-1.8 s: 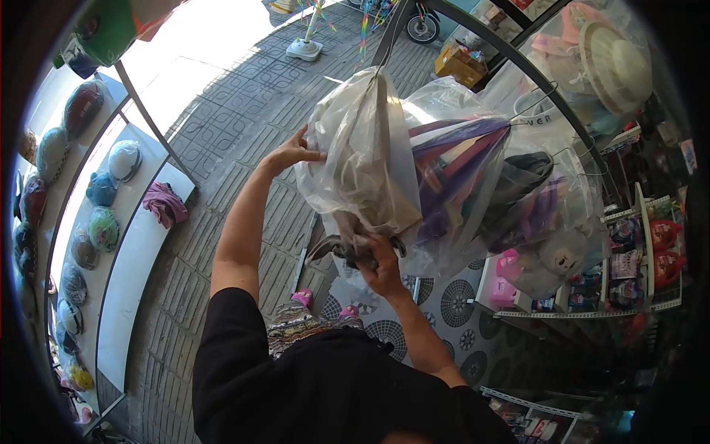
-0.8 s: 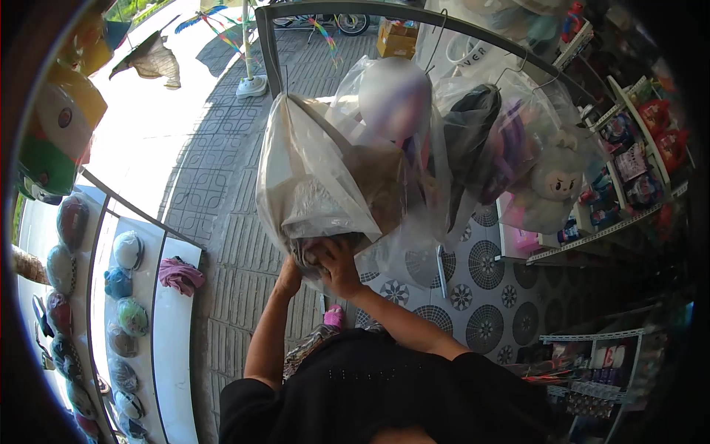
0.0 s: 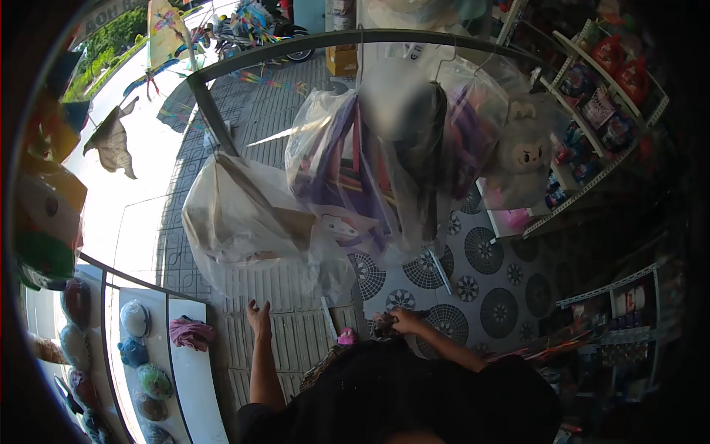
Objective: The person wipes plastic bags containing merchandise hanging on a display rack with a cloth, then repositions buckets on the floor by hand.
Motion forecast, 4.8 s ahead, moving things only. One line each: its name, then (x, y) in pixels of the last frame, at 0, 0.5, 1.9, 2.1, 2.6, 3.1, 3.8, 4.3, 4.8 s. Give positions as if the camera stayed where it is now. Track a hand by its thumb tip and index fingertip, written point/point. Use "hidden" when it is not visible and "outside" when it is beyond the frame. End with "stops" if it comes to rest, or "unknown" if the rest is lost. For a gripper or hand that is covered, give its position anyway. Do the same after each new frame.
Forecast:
grey-brown cloth: (384, 325) hidden (380, 261) (372, 276) (404, 238) (362, 264) (405, 184) (378, 199) (361, 234)
multicolored tote bags in clear plastic: (338, 178) hidden (381, 164) (366, 177) (379, 187) (368, 182) (369, 206) (359, 204) (347, 204)
left hand: (267, 303)/(253, 301) (372, 321)/(373, 315) (394, 213)/(342, 194) (372, 212)/(336, 195) (349, 215)/(335, 192) (366, 210)/(341, 198) (343, 219)/(333, 220) (339, 217)/(327, 206) (338, 214)/(325, 210)
right hand: (392, 324)/(387, 316) (348, 272)/(341, 262) (387, 263)/(375, 241) (380, 282)/(364, 261) (411, 246)/(404, 228) (360, 272)/(351, 247) (398, 183)/(402, 175) (366, 216)/(373, 200) (354, 243)/(362, 232)

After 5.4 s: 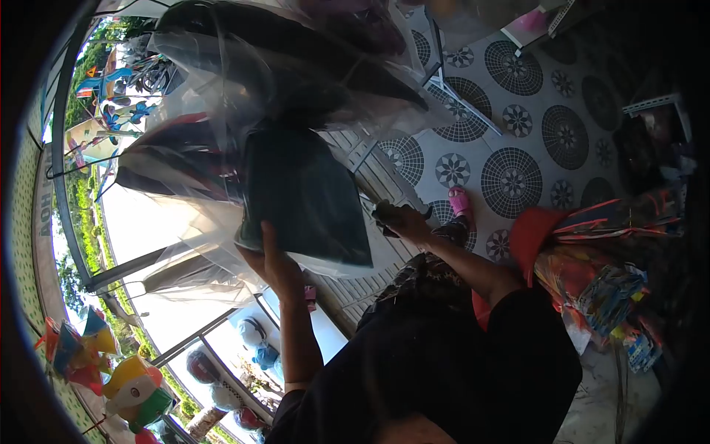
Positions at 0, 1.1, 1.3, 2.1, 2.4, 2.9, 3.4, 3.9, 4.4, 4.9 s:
grey-brown cloth: (390, 218) (276, 204) (281, 132) (316, 82) (366, 97) (316, 157) (350, 190) (381, 225) (368, 224) (337, 243)
multicolored tote bags in clear plastic: (261, 191) (232, 153) (244, 159) (270, 137) (283, 145) (274, 168) (284, 194) (274, 187) (265, 182) (268, 150)
left hand: (266, 223)/(252, 216) (289, 203)/(267, 188) (250, 220)/(234, 229) (271, 228)/(277, 215) (313, 250)/(301, 229) (324, 253)/(323, 245) (320, 270)/(319, 254) (315, 258)/(314, 244) (316, 257)/(319, 243) (344, 249)/(335, 231)
right hand: (387, 224)/(390, 214) (293, 207)/(275, 180) (293, 132)/(282, 102) (324, 90)/(318, 63) (365, 105)/(382, 78) (321, 180)/(317, 162) (350, 210)/(348, 191) (387, 240)/(386, 221) (375, 235)/(371, 210) (340, 251)/(333, 234)

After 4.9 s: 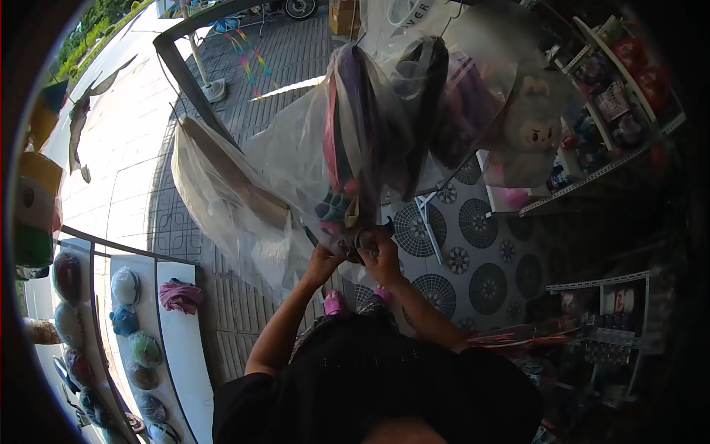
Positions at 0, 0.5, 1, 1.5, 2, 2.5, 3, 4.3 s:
grey-brown cloth: (361, 242) (417, 245) (408, 144) (382, 197) (425, 196) (424, 228) (366, 263) (366, 228)
multicolored tote bags in clear plastic: (349, 150) (366, 156) (342, 151) (319, 134) (326, 142) (331, 133) (354, 114) (354, 114)
black bags in clear plastic: (419, 105) (419, 105) (419, 105) (419, 105) (428, 118) (426, 131) (406, 143) (367, 142)
left hand: (346, 254)/(343, 239) (332, 225)/(317, 208) (313, 231)/(318, 227) (297, 217)/(295, 205) (406, 195)/(408, 194) (363, 134)/(353, 134) (398, 204)/(379, 184) (361, 192)/(351, 172)
right hand: (358, 249)/(363, 234) (419, 243)/(418, 226) (403, 148)/(406, 140) (381, 205)/(386, 196) (424, 199)/(427, 190) (429, 235)/(429, 224) (368, 276)/(362, 261) (360, 228)/(360, 216)

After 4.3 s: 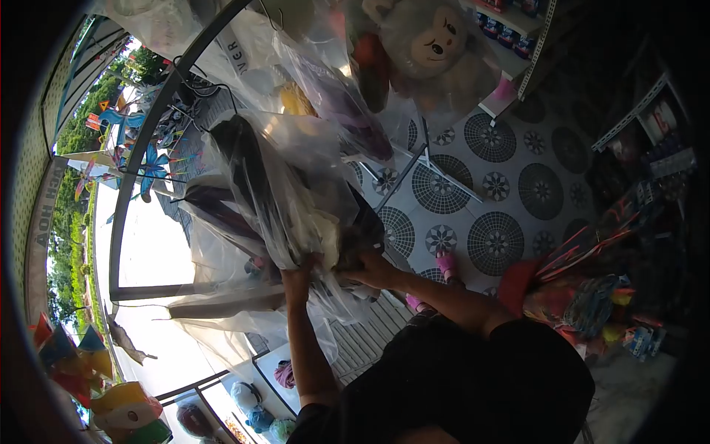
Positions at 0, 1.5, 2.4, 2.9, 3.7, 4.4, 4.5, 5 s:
grey-brown cloth: (353, 270) (373, 213) (399, 127) (420, 110) (410, 261) (459, 234) (467, 206) (389, 224)
black bags in clear plastic: (294, 205) (291, 163) (305, 129) (331, 142) (348, 159) (327, 184) (321, 178) (313, 147)
left hand: (316, 256)/(300, 242) (410, 213)/(384, 201) (334, 144)/(317, 138) (383, 196)/(368, 180) (375, 228)/(382, 228) (329, 255)/(325, 251) (318, 256)/(306, 248) (339, 207)/(325, 192)
right hand: (346, 275)/(343, 262) (376, 253)/(370, 227) (407, 130)/(403, 114) (428, 110)/(427, 98) (412, 265)/(416, 256) (457, 231)/(457, 220) (464, 201)/(465, 187) (386, 224)/(384, 206)

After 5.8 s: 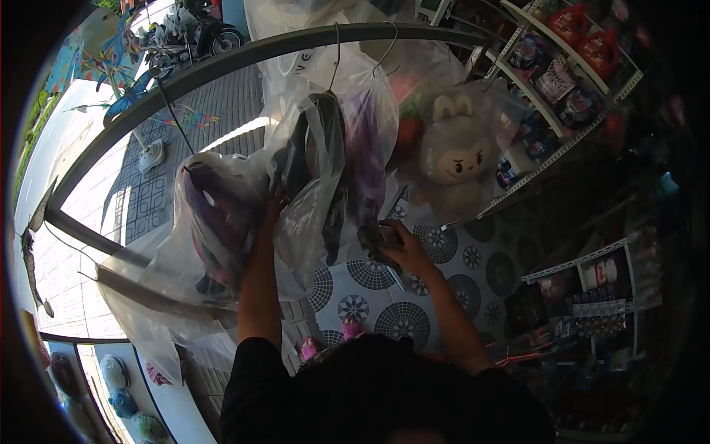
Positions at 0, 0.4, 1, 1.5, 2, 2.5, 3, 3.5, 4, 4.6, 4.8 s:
grey-brown cloth: (379, 242) (351, 262) (381, 242) (366, 224) (383, 233) (416, 220) (408, 191) (391, 260) (426, 197) hidden hidden
black bags in clear plastic: (313, 178) (316, 195) (311, 199) (328, 194) (325, 141) stops
purple backpack in clear plastic: (366, 155) (366, 155) (407, 156) (391, 154) (405, 161) (420, 209) (437, 222) (420, 215) (432, 217) (436, 219) (440, 219)
left hand: (265, 188)/(265, 185) (316, 318)/(321, 318) (310, 219)/(287, 199) (348, 228)/(322, 202) (382, 221)/(347, 196) (337, 226)/(333, 224) (355, 229)/(365, 228) (338, 232)/(341, 228) (334, 229)/(337, 229) (348, 218)/(354, 217) (338, 221)/(345, 220)
right hand: (382, 249)/(382, 224) (351, 271)/(351, 229) (386, 244)/(392, 214) (366, 223)/(383, 189) (367, 233)/(370, 218) (423, 223)/(423, 208) (403, 210)/(417, 187) (385, 283)/(393, 264) (422, 223)/(433, 204) (399, 264)/(391, 257) (446, 238)/(439, 228)

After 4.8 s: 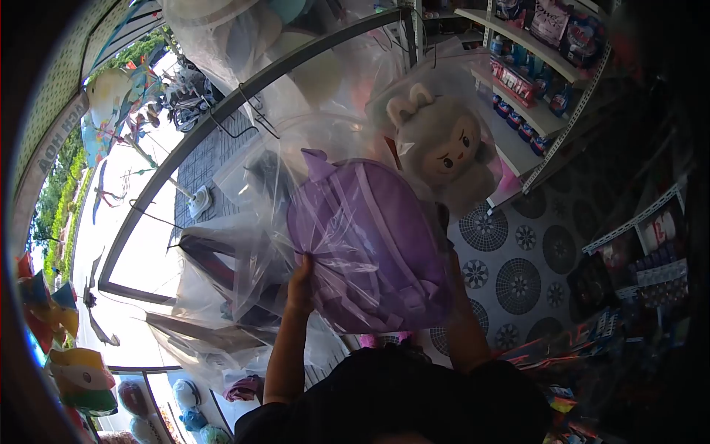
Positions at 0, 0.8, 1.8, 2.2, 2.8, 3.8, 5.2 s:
grey-brown cloth: hidden hidden (489, 236) (327, 278) (375, 282) (425, 306) (536, 289)
purple backpack in clear plastic: (368, 244) (381, 242) (362, 234) (352, 219) (347, 219) (346, 207) (488, 151)
left hand: (305, 254)/(323, 248) (312, 256)/(328, 246) (302, 259)/(326, 261) (319, 259)/(325, 254) (310, 252)/(317, 244) (341, 279)/(336, 269) (589, 286)/(587, 302)
right hand: (436, 244)/(433, 233) (439, 254)/(436, 242) (494, 223)/(482, 215) (333, 287)/(328, 269) (360, 285)/(358, 268) (416, 300)/(424, 293) (542, 285)/(543, 284)

